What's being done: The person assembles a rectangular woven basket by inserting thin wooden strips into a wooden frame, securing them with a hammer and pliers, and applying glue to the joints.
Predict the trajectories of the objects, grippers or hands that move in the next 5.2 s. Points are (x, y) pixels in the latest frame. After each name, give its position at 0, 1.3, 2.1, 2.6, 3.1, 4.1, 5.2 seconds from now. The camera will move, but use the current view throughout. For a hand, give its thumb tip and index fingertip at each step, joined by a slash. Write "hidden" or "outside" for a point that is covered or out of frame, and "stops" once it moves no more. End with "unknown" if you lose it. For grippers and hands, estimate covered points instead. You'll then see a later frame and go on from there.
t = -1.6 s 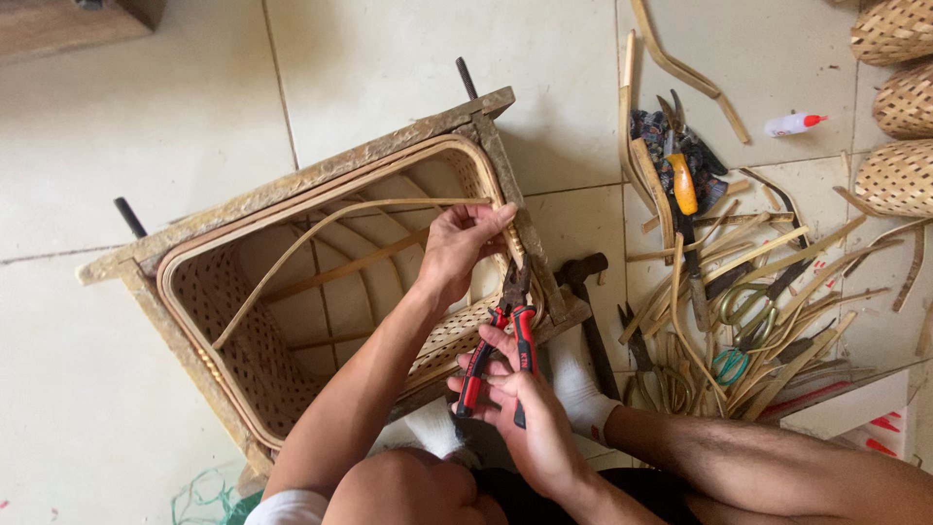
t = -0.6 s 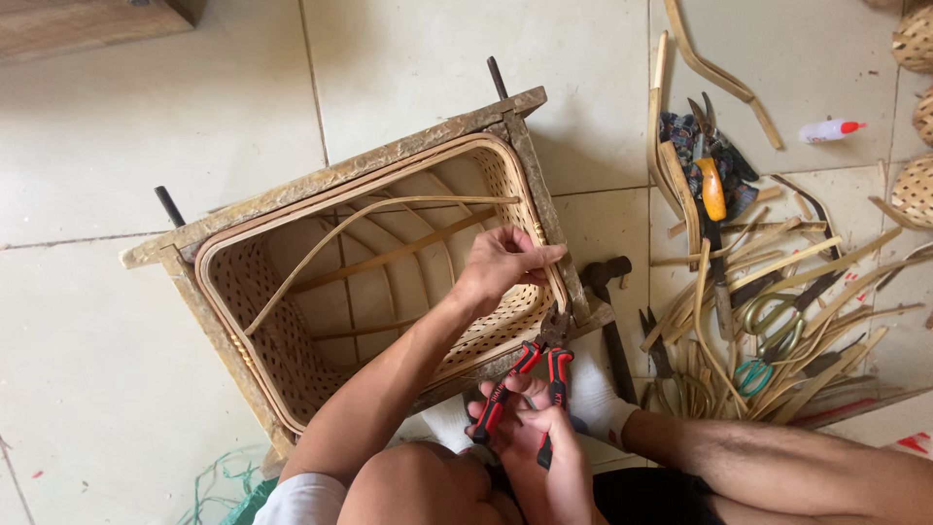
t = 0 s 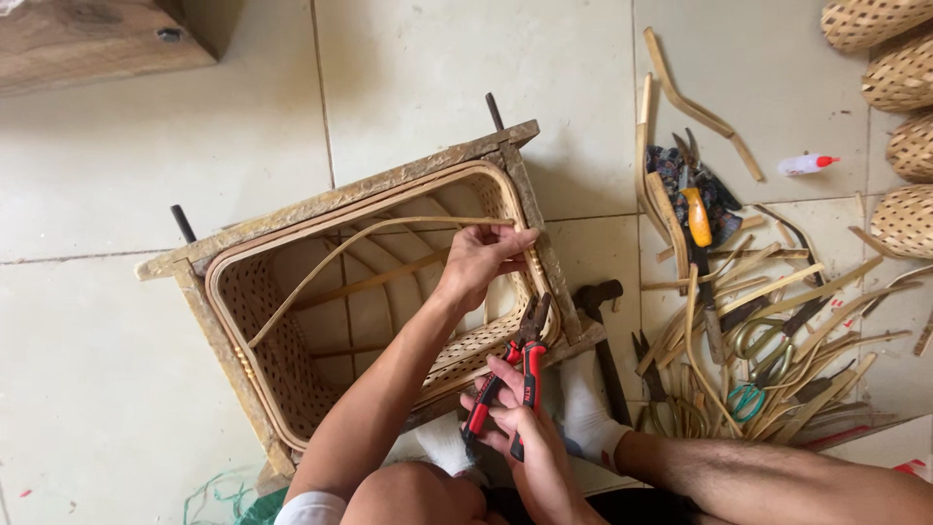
woven basket in wooden frame: (379, 303) (379, 303) (333, 308) (394, 289) (338, 316) (366, 255) (360, 250)
red-handled pliers: (520, 357) (598, 348) (552, 188) (567, 236) stops
long wide arched bamboo strip: hidden hidden hidden hidden (677, 309) (337, 232) (353, 251)
left hand: (529, 233)/(518, 235) (445, 216)/(427, 197) (403, 202)/(349, 174) (316, 248)/(271, 212) (262, 385)/(245, 407) (220, 314)/(180, 307) (207, 321)/(186, 281)
right hand: (507, 407)/(496, 363) (604, 401)/(585, 405) (539, 220)/(542, 226) (623, 224)/(623, 232) (674, 295)/(681, 299) (222, 263)/(187, 248) (228, 296)/(216, 289)

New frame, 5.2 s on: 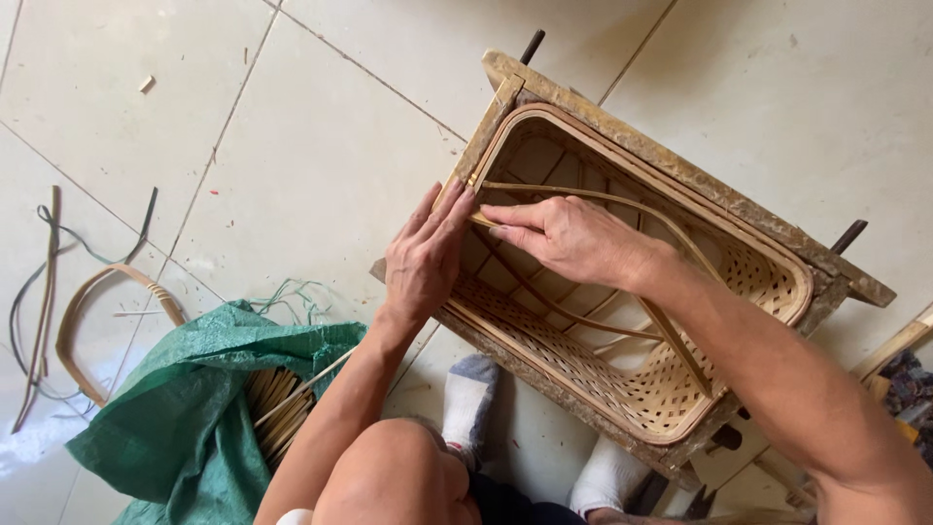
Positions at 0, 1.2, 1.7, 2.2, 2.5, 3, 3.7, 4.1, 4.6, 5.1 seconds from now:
woven basket in wooden frame: (620, 274) (609, 287) (631, 295) (647, 325) stops
hammer: (722, 440) (722, 440) (722, 440) (722, 440) (722, 440) (739, 458) (710, 498) (739, 482) (766, 519) (830, 520)
long wide arched bamboo strip: (612, 270) (608, 253) (652, 282) stops
left hand: (455, 232)/(470, 193) (453, 242)/(434, 215) (520, 387)/(559, 343) (574, 427)/(623, 391) (586, 435)/(637, 392) (568, 419)/(640, 421) (576, 416)/(640, 412) (586, 421)/(643, 409) (587, 425)/(616, 391) (587, 422)/(616, 393)
right hand: (497, 236)/(483, 214) (597, 294)/(608, 265) (665, 468)/(757, 437) (677, 474)/(733, 439) (759, 500)/(773, 483) (699, 471)/(722, 468) outside/(731, 490) outside/(758, 486) outside outside

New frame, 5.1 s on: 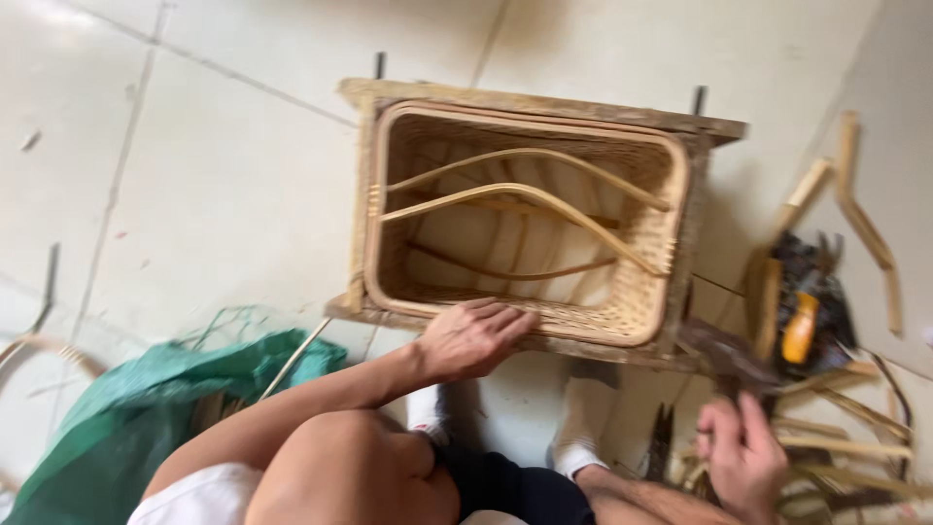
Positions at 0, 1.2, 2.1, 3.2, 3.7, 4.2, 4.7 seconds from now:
hammer: (726, 365) (652, 395) stops
short thin bent bamboo strip: hidden hidden (857, 202) (633, 261) (626, 265) (619, 261) (619, 261)
wide bent bamboo strip: (845, 197) (845, 197) (845, 197) (845, 197) (845, 197) (845, 197) (834, 144)
left hand: (514, 344)/(531, 310) (513, 350)/(530, 309) (522, 347)/(531, 317) (536, 344)/(540, 306) (600, 162)/(554, 123) (599, 163)/(553, 118) (581, 155)/(526, 120)
right hand: (722, 409)/(711, 408) (700, 402)/(707, 387) (848, 220)/(853, 207) (638, 190)/(642, 164) (627, 189)/(630, 165) (683, 181)/(674, 178) (815, 150)/(855, 131)

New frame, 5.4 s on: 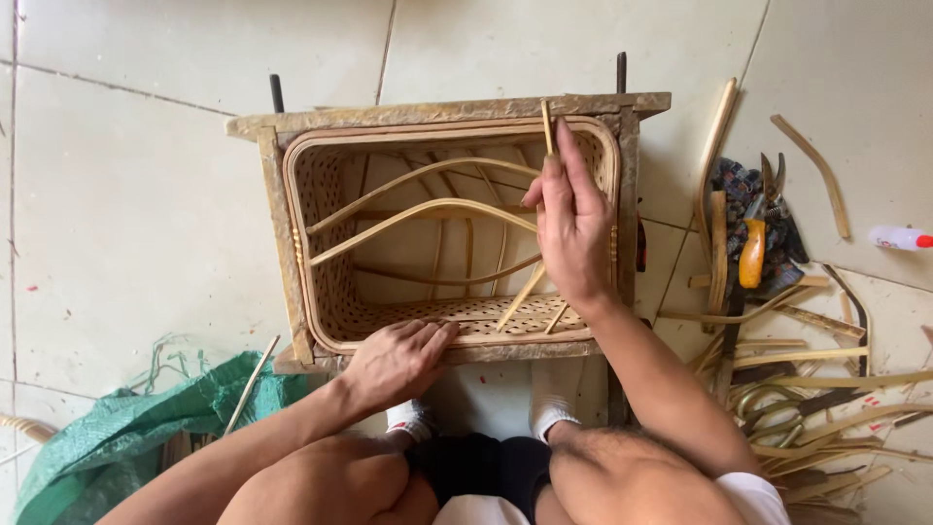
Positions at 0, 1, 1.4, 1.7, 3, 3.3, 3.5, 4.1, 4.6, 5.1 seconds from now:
wide bent bamboo strip: (551, 219) (551, 245) (559, 250) (525, 207) (525, 207) (525, 207) (525, 207) (525, 207) (508, 170) (694, 330)
short curved bamboo strip: (821, 165) (821, 165) (821, 165) (821, 165) (491, 211) (645, 251) (714, 340) hidden hidden hidden
left hand: (445, 373)/(450, 323) (467, 162)/(507, 125) (459, 165)/(504, 138) (430, 306)/(431, 250) (423, 367)/(424, 314) (421, 366)/(425, 306) (424, 359)/(429, 303) (429, 254)/(432, 220) (442, 79)/(402, 43) (448, 236)/(452, 202)
right hand: (553, 173)/(555, 126) (515, 187)/(508, 164) (501, 199)/(501, 170) (789, 123)/(823, 89) (480, 160)/(484, 116) (637, 222)/(648, 173) (706, 326)/(724, 302) (626, 270)/(632, 249) (493, 110)/(492, 61) (670, 297)/(689, 277)

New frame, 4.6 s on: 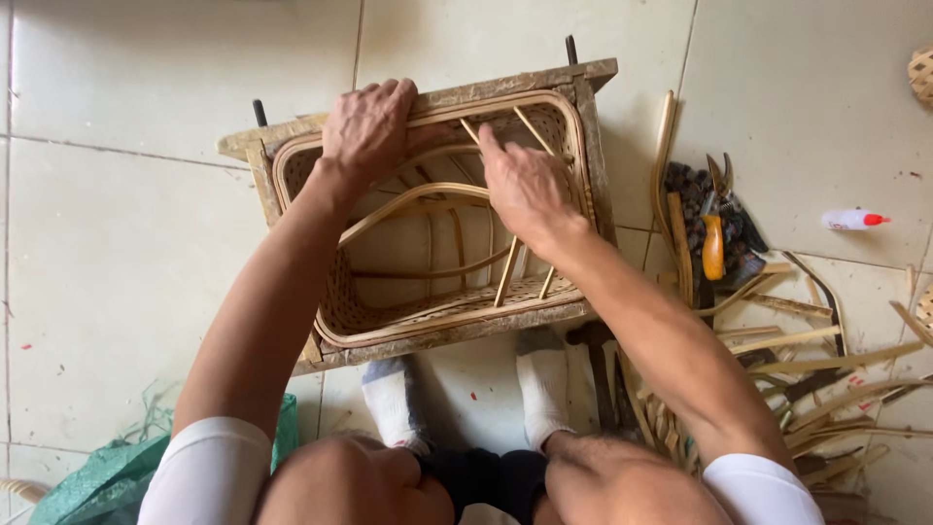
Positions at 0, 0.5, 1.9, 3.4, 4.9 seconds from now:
dark-bladed knife: hidden hidden (554, 356) (545, 353) (685, 379)
wide bent bamboo strip: (510, 211) (695, 346) hidden hidden hidden
dark patterned cloth: (711, 226) (711, 226) (711, 226) (711, 226) (737, 241)
left hand: (441, 135)/(402, 106) (459, 275)/(461, 244) (457, 344)/(444, 336) (457, 361)/(468, 303) (457, 372)/(454, 324)
right hand: (490, 160)/(486, 119) (667, 319)/(680, 299) (612, 382)/(554, 333) (585, 381)/(550, 346) (669, 211)/(682, 200)

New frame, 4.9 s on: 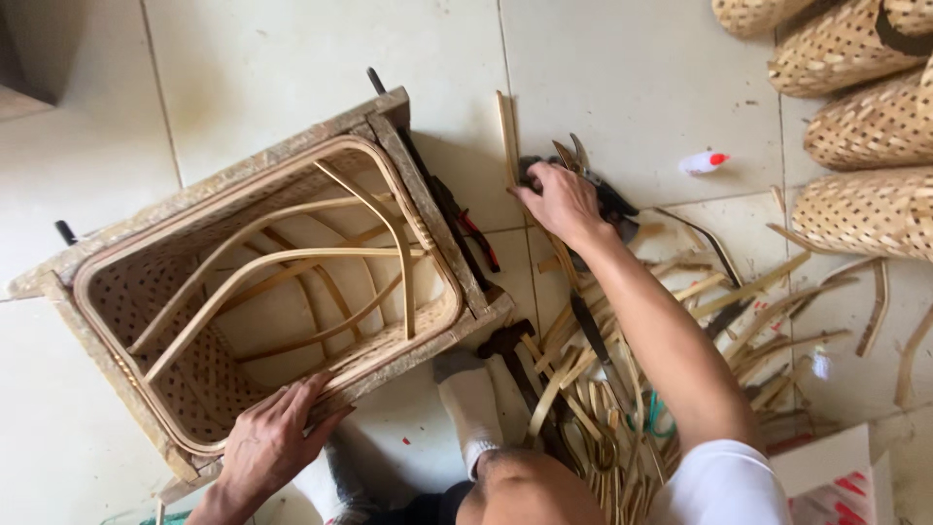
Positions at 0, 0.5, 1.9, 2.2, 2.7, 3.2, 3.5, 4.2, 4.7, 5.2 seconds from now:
flat brown bamboo strip: (561, 251) (555, 245) (354, 277) (355, 291) stops
pale bent bamboo strip: hidden hidden hidden hidden hidden (647, 258) (621, 268) (268, 285) (286, 305) (303, 302)
dark patterned cloth: (590, 197) (568, 211) (572, 201) stops
left hand: (339, 416)/(322, 369) (342, 410)/(323, 370) (249, 253)/(217, 195) (247, 232)/(267, 195) (245, 281)/(229, 234) (309, 471)/(291, 397) (297, 457)/(282, 410) (286, 445)/(277, 398) (211, 262)/(201, 203) (221, 237)/(240, 207)
right hand: (521, 186)/(532, 172) (537, 195)/(542, 193) (298, 247)/(291, 214) (290, 251)/(282, 221) (548, 206)/(552, 224) (661, 238)/(659, 240) (645, 189)/(647, 182) (234, 240)/(231, 203) (237, 254)/(235, 225) (235, 257)/(231, 223)

